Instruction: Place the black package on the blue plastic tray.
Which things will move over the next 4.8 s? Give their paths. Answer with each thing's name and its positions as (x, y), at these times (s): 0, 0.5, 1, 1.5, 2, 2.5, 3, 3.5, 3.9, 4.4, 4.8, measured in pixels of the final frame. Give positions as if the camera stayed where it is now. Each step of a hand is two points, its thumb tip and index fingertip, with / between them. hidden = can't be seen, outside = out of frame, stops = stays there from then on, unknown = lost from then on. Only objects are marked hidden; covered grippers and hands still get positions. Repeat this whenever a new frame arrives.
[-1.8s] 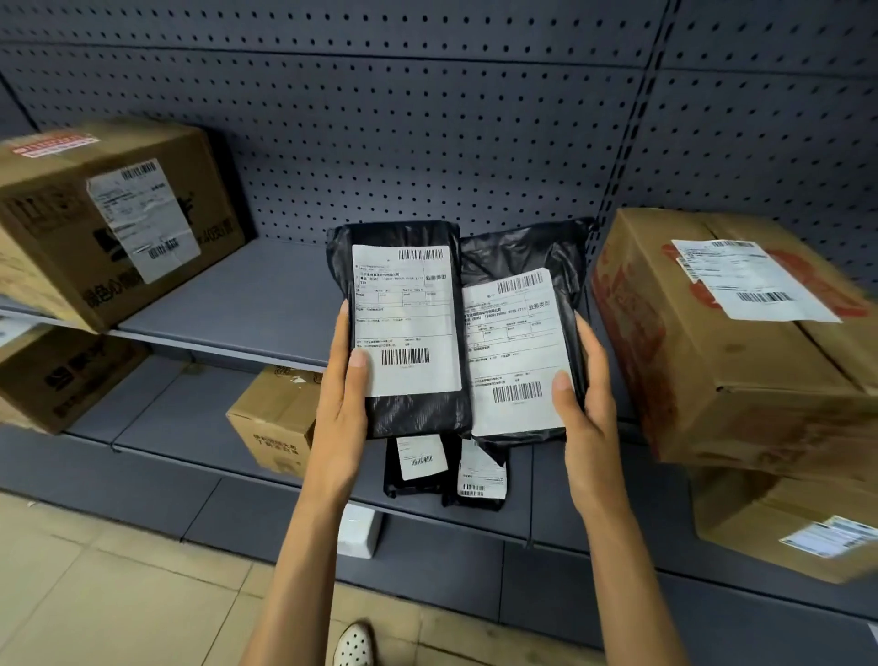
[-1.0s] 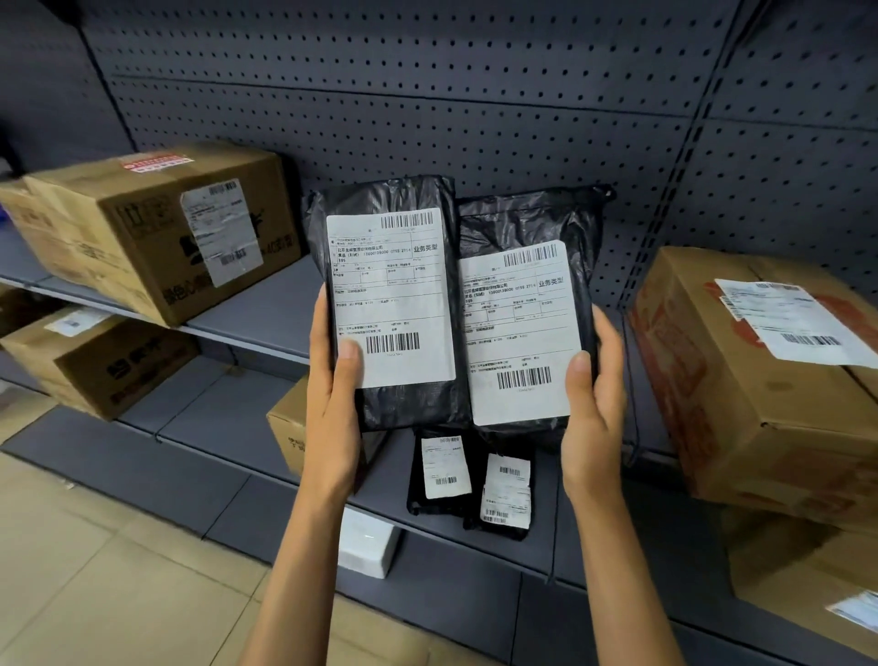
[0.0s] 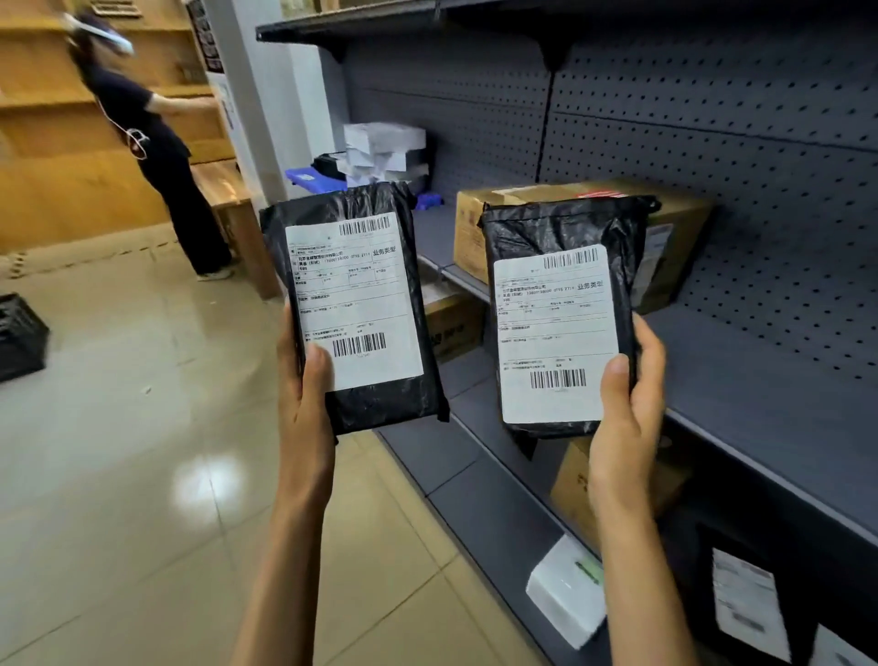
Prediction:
black package with white label: (357, 308) (186, 314) (191, 282) (200, 234) (188, 213) (157, 178) (152, 173) (192, 157) (231, 150) (287, 136) (314, 141)
black package with white label: (560, 321) (384, 313) (335, 274) (308, 223) (280, 210) (240, 187) (230, 184) (251, 163) (278, 152) (330, 137) (347, 139)
left hand: (313, 343)/(290, 297) (142, 350)/(116, 316) (157, 304)/(133, 277) (175, 246)/(155, 227) (168, 223)/(150, 208) (136, 183)/(124, 167) (132, 177)/(124, 166) (177, 160)/(171, 147) (217, 150)/(214, 142) (274, 137)/(276, 129) (304, 138)/(310, 132)
right hand: (614, 357)/(626, 315) (417, 336)/(420, 301) (362, 284)/(360, 258) (329, 221)/(330, 204) (300, 206)/(297, 190) (254, 182)/(248, 167) (242, 179)/(238, 167) (264, 156)/(262, 143) (290, 145)/(288, 137) (335, 137)/(336, 127) (349, 138)/(354, 131)

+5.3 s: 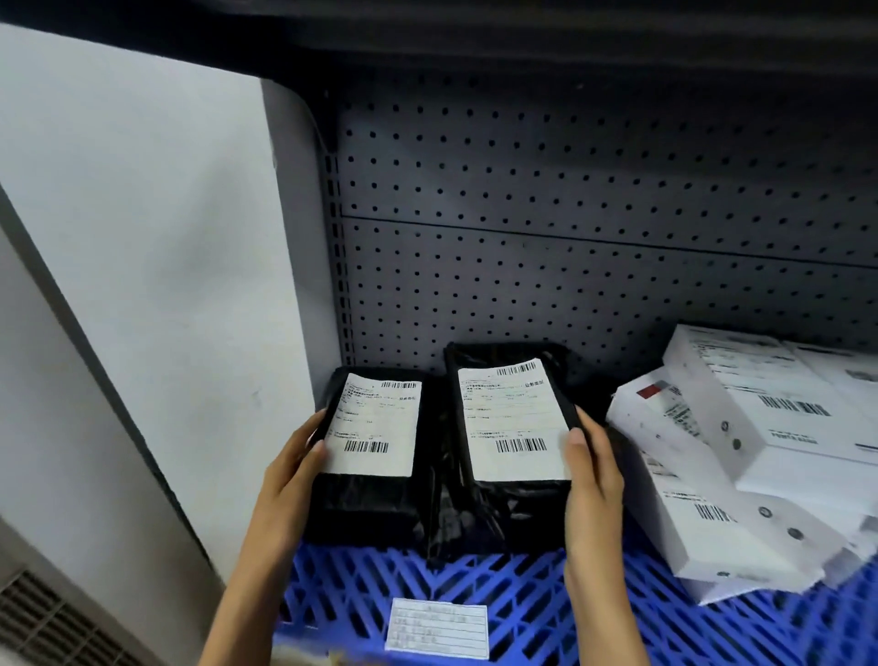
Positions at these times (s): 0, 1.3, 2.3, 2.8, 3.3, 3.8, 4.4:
black package with white label: (373, 442) (362, 475) hidden hidden hidden hidden hidden
left hand: (322, 443)/(334, 409) (389, 475)/(421, 452) outside unknown
right hand: (574, 430)/(571, 400) (732, 627)/(711, 578) unknown

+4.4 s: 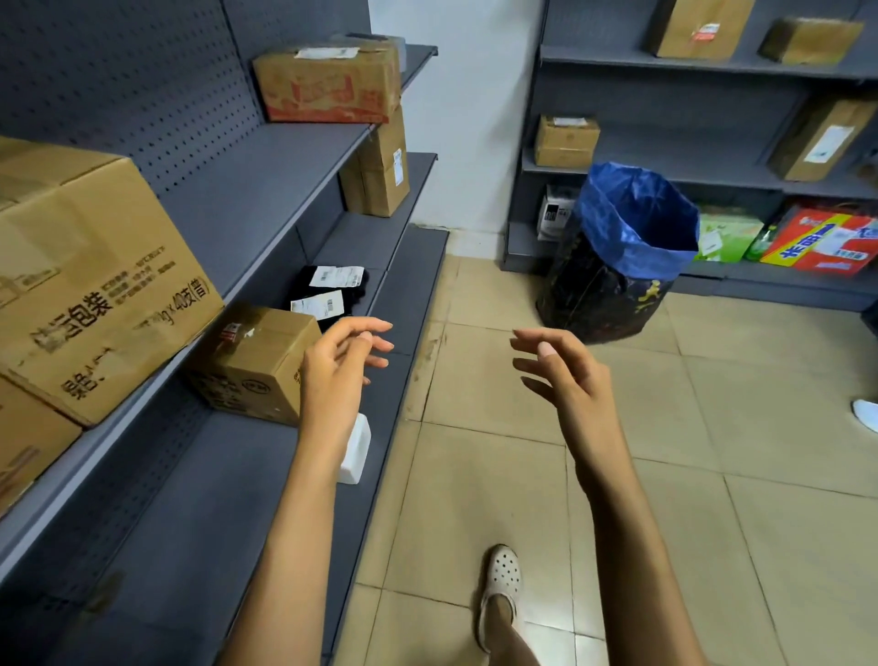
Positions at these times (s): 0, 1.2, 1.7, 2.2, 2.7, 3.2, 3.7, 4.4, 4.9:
black package with tilted label: (317, 308) (317, 308) (317, 308) (317, 308) (317, 308) (317, 308) (318, 306) (359, 306) (366, 303)
black package with long label: (336, 279) (336, 279) (336, 279) (336, 279) (336, 279) (336, 279) (336, 279) (375, 285) (381, 278)
left hand: (362, 335)/(387, 325) (438, 190)/(456, 183) (400, 177)/(415, 175) (370, 200)/(381, 196) (346, 239)/(353, 235) (345, 294)/(342, 295) (345, 312)/(315, 319) (371, 306)/(363, 323) (379, 310)/(370, 317)
right hand: (541, 342)/(517, 332) (543, 169)/(528, 167) (469, 136)/(456, 135) (414, 153)/(403, 156) (367, 198)/(360, 203) (360, 265)/(352, 268) (351, 275)/(341, 266) (382, 270)/(379, 279) (386, 261)/(383, 270)

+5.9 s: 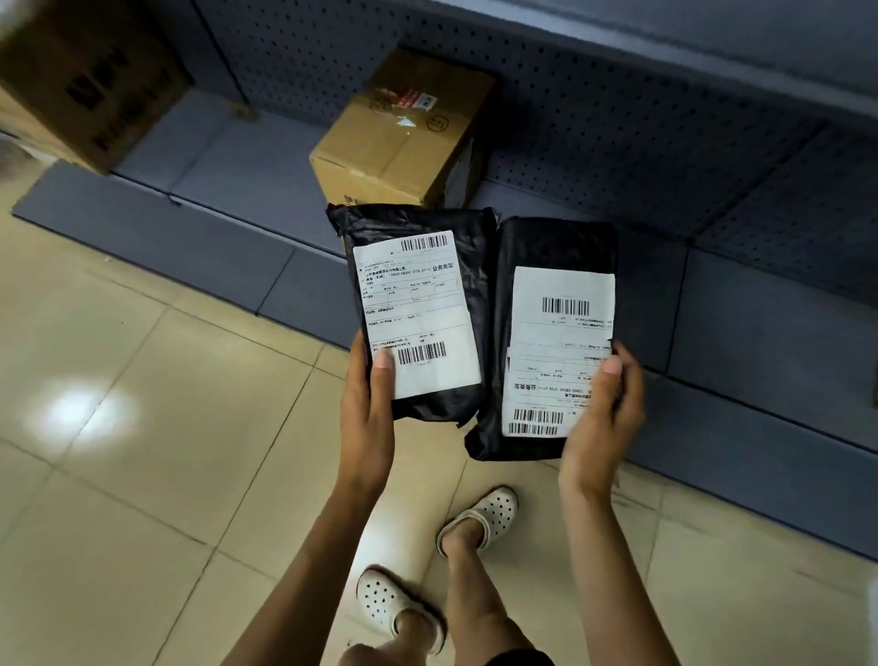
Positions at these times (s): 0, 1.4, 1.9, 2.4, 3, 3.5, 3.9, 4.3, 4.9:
black package with tilted label: (417, 313) hidden hidden hidden hidden hidden outside outside outside
black package with long label: (551, 341) hidden hidden hidden outside outside outside outside outside

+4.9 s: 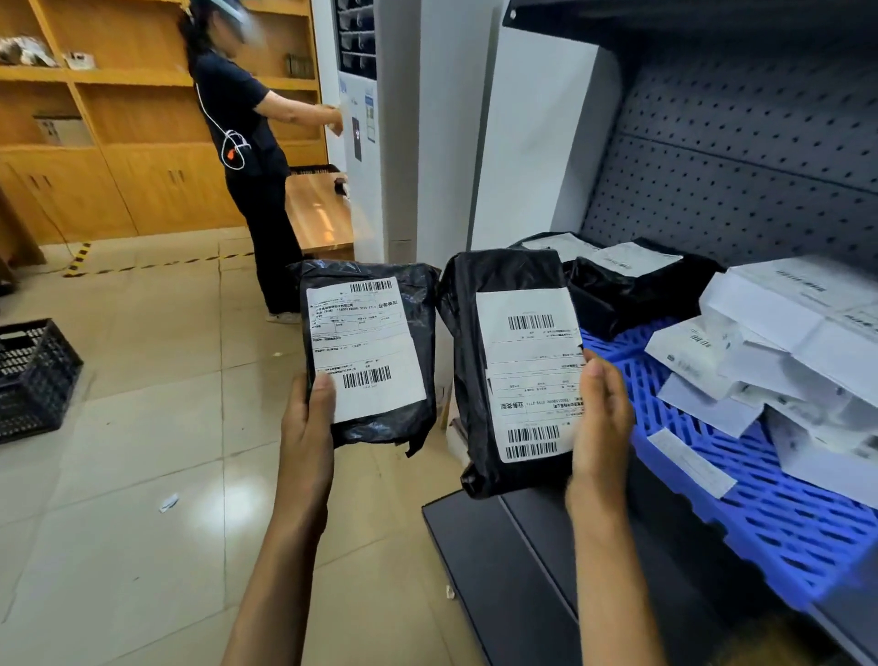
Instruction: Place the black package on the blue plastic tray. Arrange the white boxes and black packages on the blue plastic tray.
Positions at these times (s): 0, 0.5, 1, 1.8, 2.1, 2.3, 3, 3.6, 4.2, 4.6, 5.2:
black package with tilted label: (366, 352) (477, 259) (559, 212) (575, 225) stops
black package with long label: (519, 368) (623, 304) (653, 257) (659, 251) stops
white box with blue mark: (782, 298) (782, 298) (782, 298) (782, 298) (782, 298) (782, 298) (782, 298) (782, 298) (803, 291) (801, 290) (799, 299)
white box with shipping label: (851, 343) (851, 343) (851, 343) (851, 343) (851, 343) (851, 343) (851, 343) (851, 343) (851, 343) outside outside
left hand: (328, 367)/(343, 342) (442, 266)/(440, 255) (523, 210)/(537, 205) (555, 221)/(567, 222) (537, 231)/(548, 232) (527, 229)/(537, 220) (612, 241)/(634, 234) (736, 280)/(770, 266) (787, 305)/(796, 272) (808, 302)/(803, 265) (794, 325)/(803, 297)
right hand: (599, 362)/(578, 349) (690, 300)/(676, 286) (697, 241)/(693, 237) (655, 242)/(702, 230) (661, 260)/(691, 245) (655, 268)/(686, 254) (739, 318)/(762, 301) outside outside outside outside

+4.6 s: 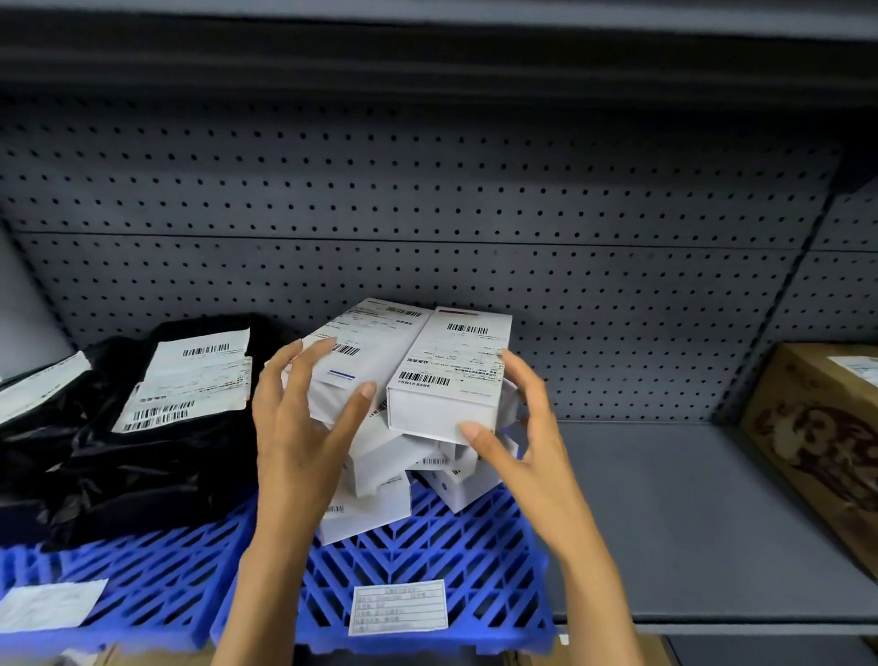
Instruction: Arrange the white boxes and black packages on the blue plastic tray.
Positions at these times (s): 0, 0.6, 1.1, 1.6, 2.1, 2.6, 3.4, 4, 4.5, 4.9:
white box with blue mark: (357, 354) (362, 367) (372, 371) (363, 375) (334, 375) (333, 372) (380, 381) (375, 378) (354, 372) (348, 369)
white box with shipping label: (453, 371) (462, 361) (462, 357) (459, 359) (437, 359) (436, 360) (469, 357) (465, 355) (452, 357) (450, 360)
white box with red mark: (377, 450) (377, 450) (380, 449) (367, 454) (336, 460) (337, 457) (385, 465) (380, 463) (354, 459) (346, 455)
white box: (460, 446) (460, 446) (475, 429) (464, 433) (433, 441) (425, 441) (476, 434) (472, 429) (454, 435) (450, 439)
white box with overhanging label: (364, 505) (364, 505) (364, 505) (364, 505) (364, 505) (355, 503) (397, 506) (392, 501) (362, 504) (348, 500)
white box with barcode: (464, 485) (464, 485) (464, 485) (464, 485) (464, 485) (451, 482) (475, 475) (475, 470) (451, 479) (445, 482)
left hand: (373, 390)/(342, 347) (378, 418)/(365, 387) (376, 440)/(337, 384) (344, 458)/(314, 387) (300, 454)/(284, 388) (275, 447)/(277, 400) (361, 467)/(329, 421) (415, 503)/(324, 419) (379, 494)/(294, 415) (359, 493)/(282, 411)
right hand: (465, 425)/(507, 350) (502, 400)/(510, 346) (510, 389)/(506, 353) (501, 399)/(494, 371) (467, 403)/(472, 371) (447, 418)/(469, 373) (487, 429)/(516, 375) (460, 491)/(495, 416) (430, 490)/(481, 417) (422, 475)/(474, 427)

